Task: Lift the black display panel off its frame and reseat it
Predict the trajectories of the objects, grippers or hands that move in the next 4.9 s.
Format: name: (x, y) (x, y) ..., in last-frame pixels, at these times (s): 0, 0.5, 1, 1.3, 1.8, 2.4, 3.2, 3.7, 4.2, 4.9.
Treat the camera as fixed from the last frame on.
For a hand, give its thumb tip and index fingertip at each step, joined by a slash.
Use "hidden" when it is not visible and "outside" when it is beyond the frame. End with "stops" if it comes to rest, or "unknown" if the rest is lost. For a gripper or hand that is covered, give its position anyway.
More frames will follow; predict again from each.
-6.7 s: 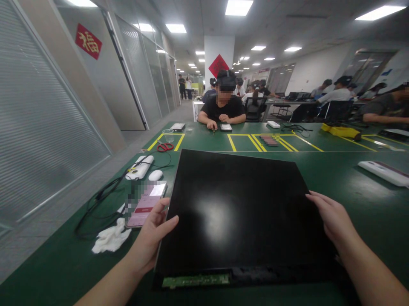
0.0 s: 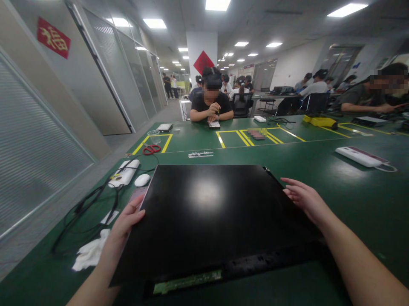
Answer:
black display panel: (216, 211) (210, 211) (213, 212) (221, 213) (225, 214) (230, 215) stops
left hand: (150, 206)/(149, 194) (148, 206)/(146, 194) (153, 210)/(148, 195) (162, 214)/(157, 199) (167, 214)/(162, 199) (174, 215)/(168, 202) (177, 213)/(169, 204) (180, 215)/(170, 204) (178, 214)/(171, 203) (173, 214)/(169, 201)
right hand: (285, 187)/(282, 179) (291, 179)/(288, 174) (295, 177)/(292, 174) (296, 177)/(298, 175) (294, 178)/(298, 175) (288, 183)/(298, 176) (285, 189)/(291, 178) (283, 191)/(287, 180) (283, 192)/(283, 183) (281, 195)/(278, 188)

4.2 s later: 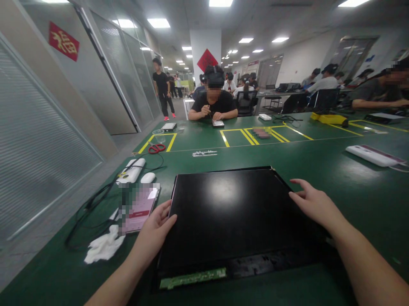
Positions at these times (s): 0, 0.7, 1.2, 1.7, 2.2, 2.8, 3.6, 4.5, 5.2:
left hand: (183, 212)/(175, 201) (178, 212)/(174, 199) (180, 214)/(176, 198) (175, 217)/(174, 203) (174, 219)/(174, 206) (189, 259)/(202, 229) (193, 260)/(196, 263) (193, 261)/(202, 254) (188, 262)/(198, 252)
right hand: (289, 192)/(288, 183) (287, 195)/(284, 188) (288, 194)/(284, 189) (287, 195)/(284, 190) stops

